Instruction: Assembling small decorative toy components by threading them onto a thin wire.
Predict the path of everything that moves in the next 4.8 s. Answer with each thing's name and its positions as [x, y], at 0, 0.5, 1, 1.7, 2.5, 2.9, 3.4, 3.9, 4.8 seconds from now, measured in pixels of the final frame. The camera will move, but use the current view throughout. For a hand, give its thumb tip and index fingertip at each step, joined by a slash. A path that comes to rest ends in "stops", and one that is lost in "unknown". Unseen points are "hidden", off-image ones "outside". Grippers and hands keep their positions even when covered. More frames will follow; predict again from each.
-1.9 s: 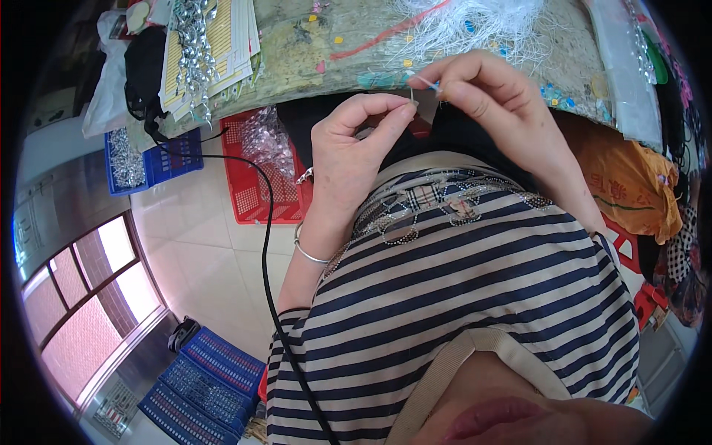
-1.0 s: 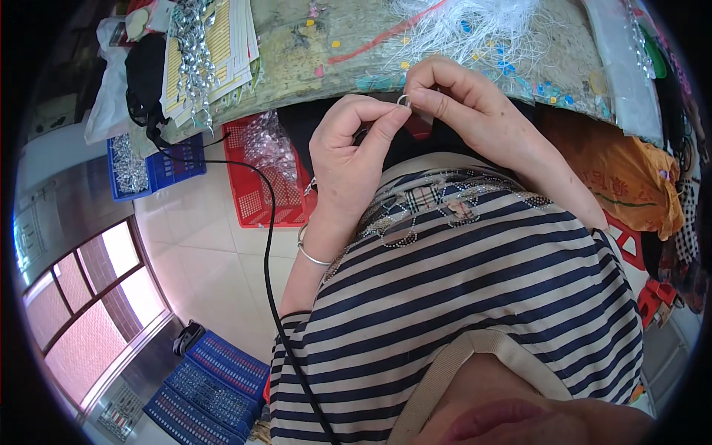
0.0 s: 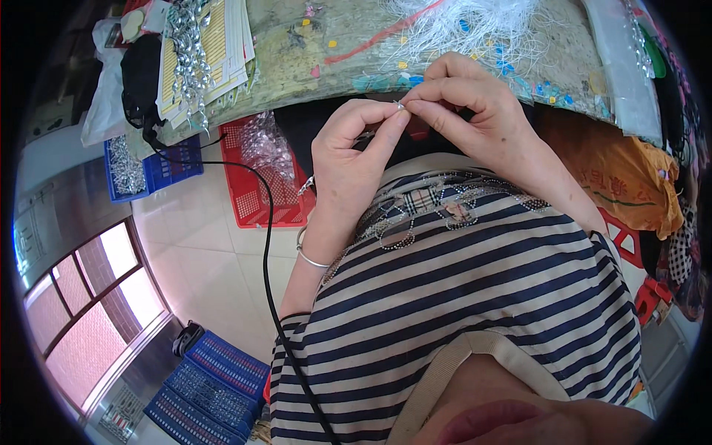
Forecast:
silver twisted spiral ornament: [306, 186] [307, 184] [305, 185] [305, 187] [303, 187] [301, 187] hidden hidden [378, 132]
thin white string: [398, 105] [403, 103] [400, 109] [410, 106] [404, 110] [401, 122] [400, 113] [404, 117] [451, 51]
left hand: [401, 119]/[399, 113] [401, 120]/[404, 110] [398, 119]/[400, 111] [412, 116]/[410, 103] [396, 122]/[399, 114] [392, 128]/[396, 126] [369, 129]/[374, 125] [378, 137]/[383, 135] [356, 172]/[364, 159]
right hand: [423, 108]/[415, 101] [418, 112]/[418, 103] [414, 110]/[410, 109] [421, 101]/[414, 104] [408, 126]/[393, 101] [413, 124]/[407, 120] [439, 99]/[440, 107] [426, 93]/[435, 115] outside/[502, 17]

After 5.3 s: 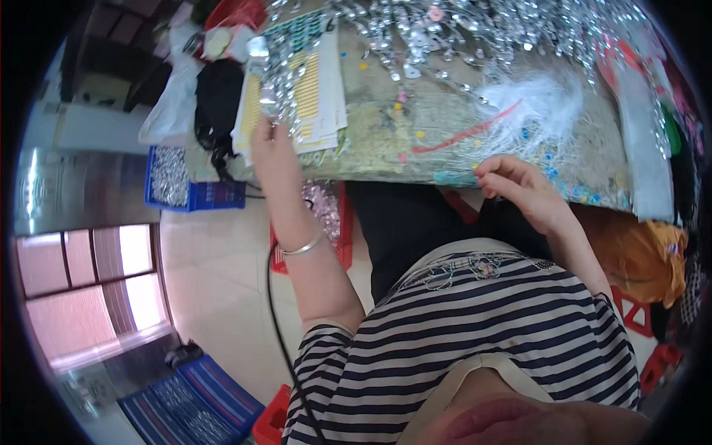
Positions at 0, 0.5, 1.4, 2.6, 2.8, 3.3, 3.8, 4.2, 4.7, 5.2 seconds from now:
silver twisted spiral ornament: [266, 87] [271, 69] hidden hidden hidden hidden hidden hidden hidden hidden
silver twisted spiral ornament: [451, 83] [451, 83] [398, 110] [398, 145] [413, 153] [475, 150] [426, 162] [449, 166] [433, 202] [458, 162]
thin white string: hidden hidden hidden hidden hidden [517, 149] [559, 145] [475, 207] [506, 167] [489, 164]
left hand: [283, 122]/[278, 111] [271, 85]/[264, 76] [375, 60]/[368, 42] [405, 159]/[410, 148] [428, 173]/[427, 155] [498, 177]/[497, 157] [461, 188]/[455, 167] [483, 189]/[475, 173] [447, 164]/[457, 151] [464, 182]/[462, 149]
right hand: [489, 178]/[480, 175] [485, 128]/[481, 122] [445, 166]/[437, 165] [487, 177]/[488, 170] [495, 164]/[497, 159] [527, 140]/[524, 136] [572, 144]/[569, 133] [493, 201]/[487, 185] [519, 171]/[512, 166] [504, 170]/[498, 167]

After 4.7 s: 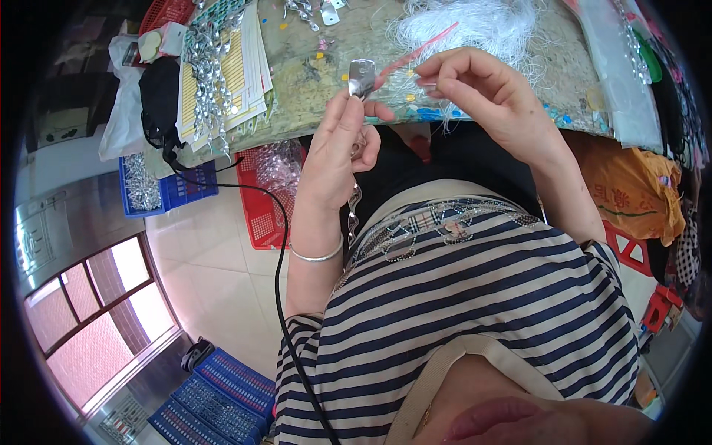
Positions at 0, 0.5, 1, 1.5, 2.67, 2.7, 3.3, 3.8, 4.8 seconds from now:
silver twisted spiral ornament: [357, 145] [378, 96] [380, 99] [383, 102] [394, 110] [394, 110] [400, 122] [414, 148] [312, 204]
thin white string: [428, 87] [406, 88] [399, 100] [400, 89] [401, 97] [402, 97] [410, 100] hidden hidden
left hand: [358, 99]/[376, 84] [383, 114]/[380, 80] [384, 118]/[380, 86] [389, 121]/[385, 96] [403, 133]/[391, 94] [403, 133]/[391, 94] [400, 148]/[399, 107] [408, 140]/[412, 127] [402, 133]/[408, 123]
right hand: [444, 89]/[436, 85] [425, 91]/[418, 89] [420, 100]/[417, 94] [420, 92]/[422, 87] [418, 99]/[410, 90] [418, 99]/[409, 89] [417, 89]/[410, 90] [410, 116]/[401, 117] [421, 119]/[417, 117]

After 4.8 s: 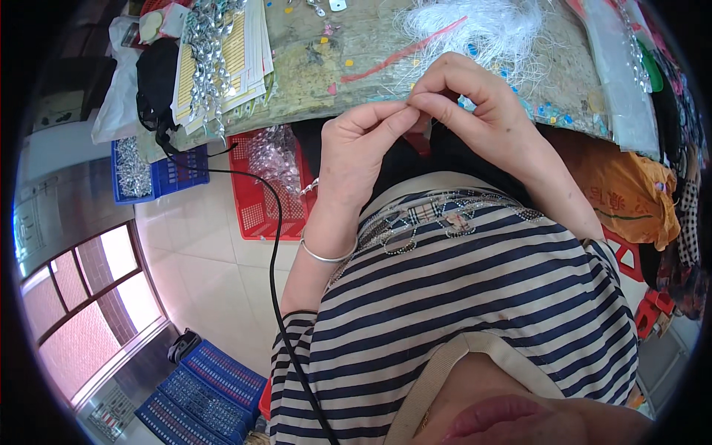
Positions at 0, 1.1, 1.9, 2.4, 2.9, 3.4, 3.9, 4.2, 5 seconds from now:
thin white string: hidden [416, 102] [422, 116] [425, 129] [426, 133] [429, 138] [428, 145] [429, 146] [419, 109]
left hand: [407, 118]/[414, 109] [408, 118]/[415, 109] [429, 140]/[436, 132] [431, 152]/[437, 147] [429, 157]/[435, 149] [424, 162]/[432, 154] [430, 167]/[435, 163] [430, 166]/[435, 162] [405, 122]/[413, 116]
right hand: [429, 104]/[424, 102] [453, 74]/[431, 81] [425, 97]/[422, 103] [419, 109]/[417, 114] [424, 111]/[421, 119] [429, 115]/[424, 123] [425, 129]/[421, 132] [422, 129]/[419, 135] [443, 96]/[423, 96]

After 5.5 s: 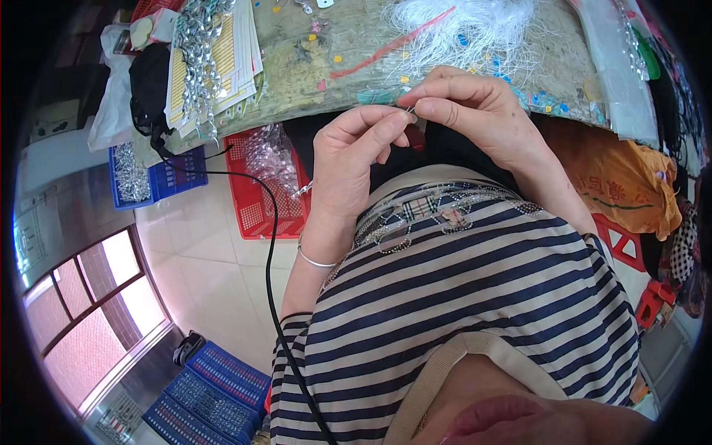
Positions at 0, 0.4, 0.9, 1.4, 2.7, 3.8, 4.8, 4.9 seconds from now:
thin white string: [411, 109] [408, 113] [413, 111] [404, 103] [411, 113] [387, 101] [398, 105] [392, 103]
right hand: [424, 110]/[407, 106] [420, 107]/[407, 108] [420, 100]/[414, 106] [430, 97]/[411, 97] [432, 107]/[431, 101] [417, 128]/[413, 122] [413, 97]/[404, 98] [422, 93]/[412, 90]

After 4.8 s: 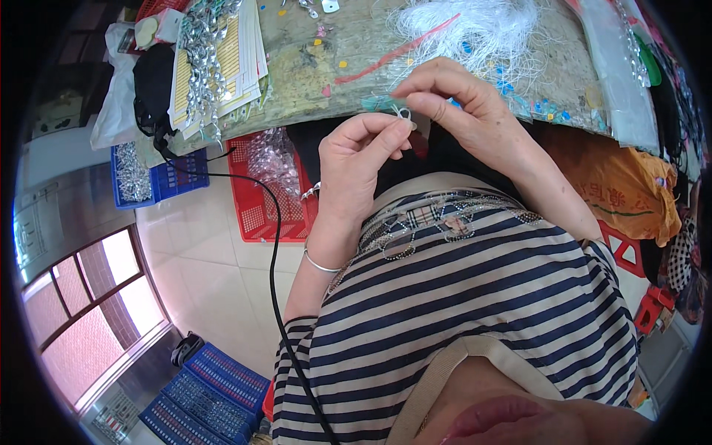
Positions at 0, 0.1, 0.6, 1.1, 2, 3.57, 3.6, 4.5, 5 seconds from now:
silver twisted spiral ornament: [311, 190] [311, 191] [314, 186] [312, 189] [312, 187] [309, 69] [277, 62] [195, 45] hidden
left hand: [404, 128]/[407, 126] [401, 127]/[403, 123] [407, 134]/[407, 128] [400, 131]/[405, 125] [410, 135]/[415, 131] [301, 138]/[302, 120] [285, 126]/[284, 109] [198, 66]/[184, 58] [361, 5]/outside
right hand: [418, 104]/[409, 105] [427, 101]/[417, 98] [426, 123]/[420, 112] [420, 127]/[423, 120] [420, 122]/[413, 120] [470, 18]/[450, 17] [462, 22]/[442, 21] outside outside

